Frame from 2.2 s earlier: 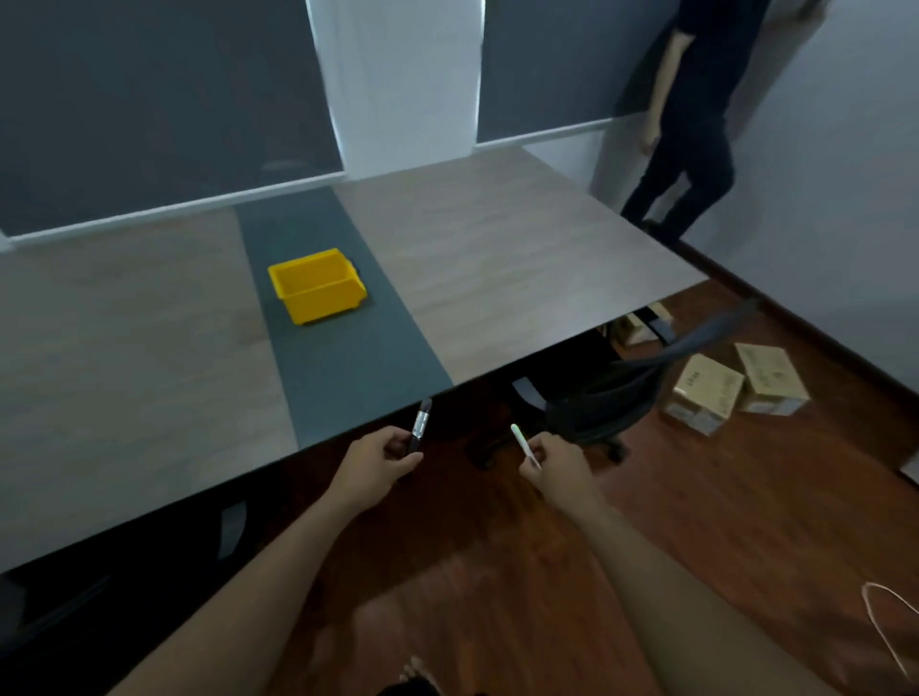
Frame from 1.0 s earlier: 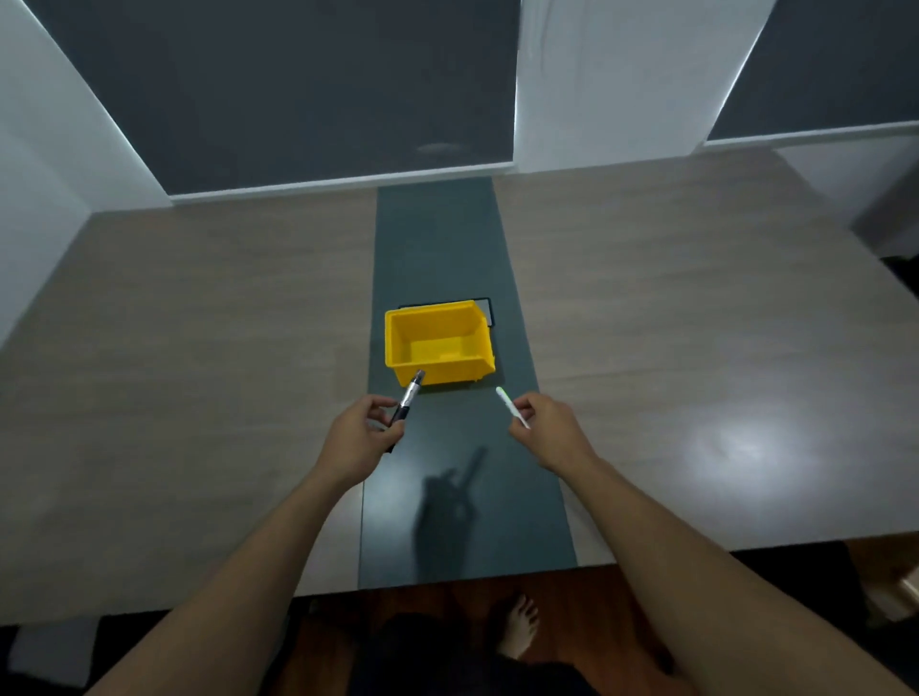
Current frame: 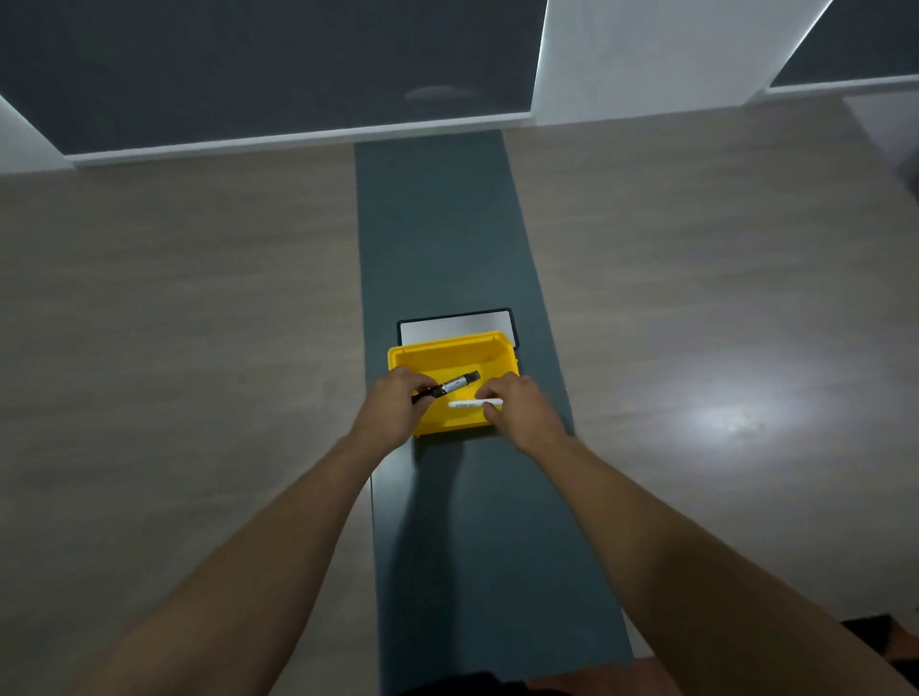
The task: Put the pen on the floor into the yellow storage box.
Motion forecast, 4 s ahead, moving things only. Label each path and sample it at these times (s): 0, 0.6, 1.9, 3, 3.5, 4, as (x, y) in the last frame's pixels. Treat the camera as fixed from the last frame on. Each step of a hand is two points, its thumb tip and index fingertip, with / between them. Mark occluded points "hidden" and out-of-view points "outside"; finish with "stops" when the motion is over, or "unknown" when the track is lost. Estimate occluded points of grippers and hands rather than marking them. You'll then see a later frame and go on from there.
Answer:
left hand: (431, 398)/(434, 383) (455, 408)/(457, 387) outside unknown
right hand: (484, 405)/(477, 396) (508, 429)/(514, 415) outside unknown

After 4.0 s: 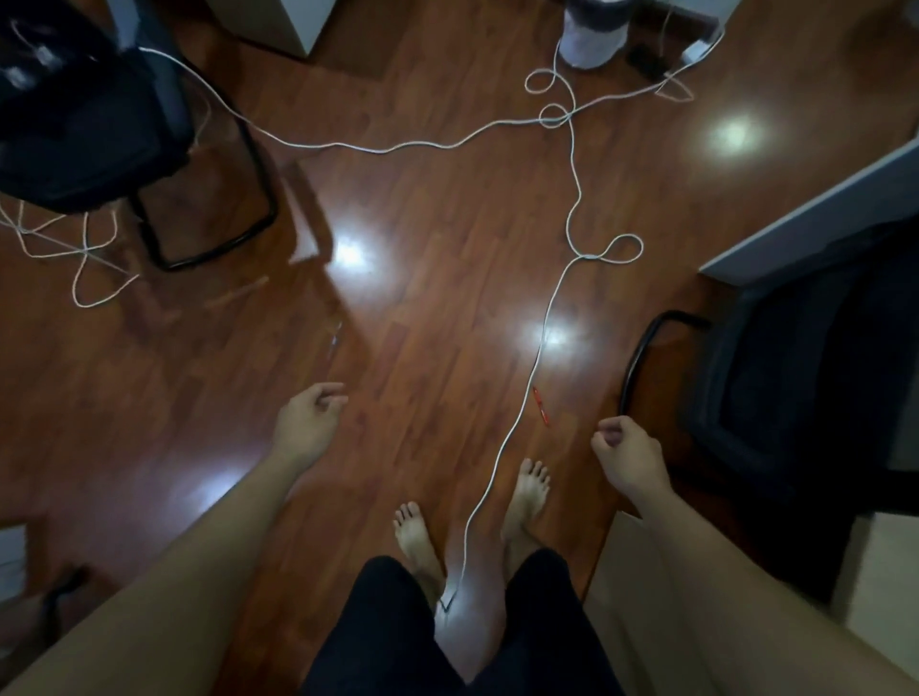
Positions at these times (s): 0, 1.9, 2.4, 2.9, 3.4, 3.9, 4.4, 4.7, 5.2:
red pen: (540, 406) (467, 370) (472, 357) (420, 363) (281, 490) outside outside outside outside
clear pen with white label: (333, 342) hidden (403, 347) (320, 382) (178, 561) outside outside outside outside
right hand: (600, 438)/(602, 430) (465, 379)/(470, 375) (471, 368)/(478, 363) (422, 383)/(429, 371) (290, 521)/(291, 501) outside outside outside outside

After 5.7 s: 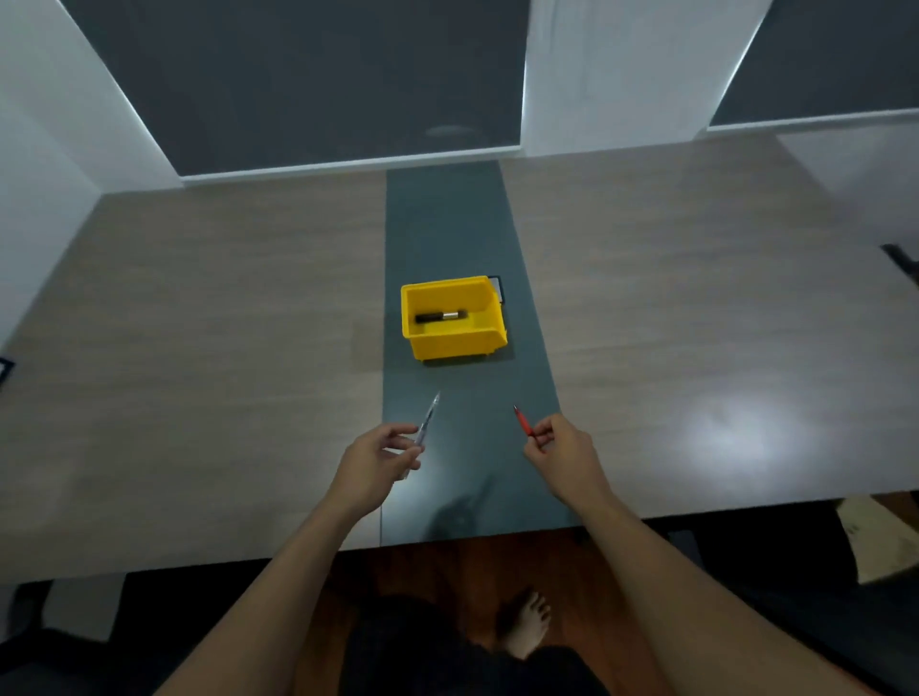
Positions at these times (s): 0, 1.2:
red pen: (526, 426) (451, 304)
clear pen with white label: (427, 420) (444, 319)
left hand: (419, 449)/(417, 433) (430, 318)/(437, 307)
right hand: (530, 445)/(535, 440) (455, 297)/(455, 294)

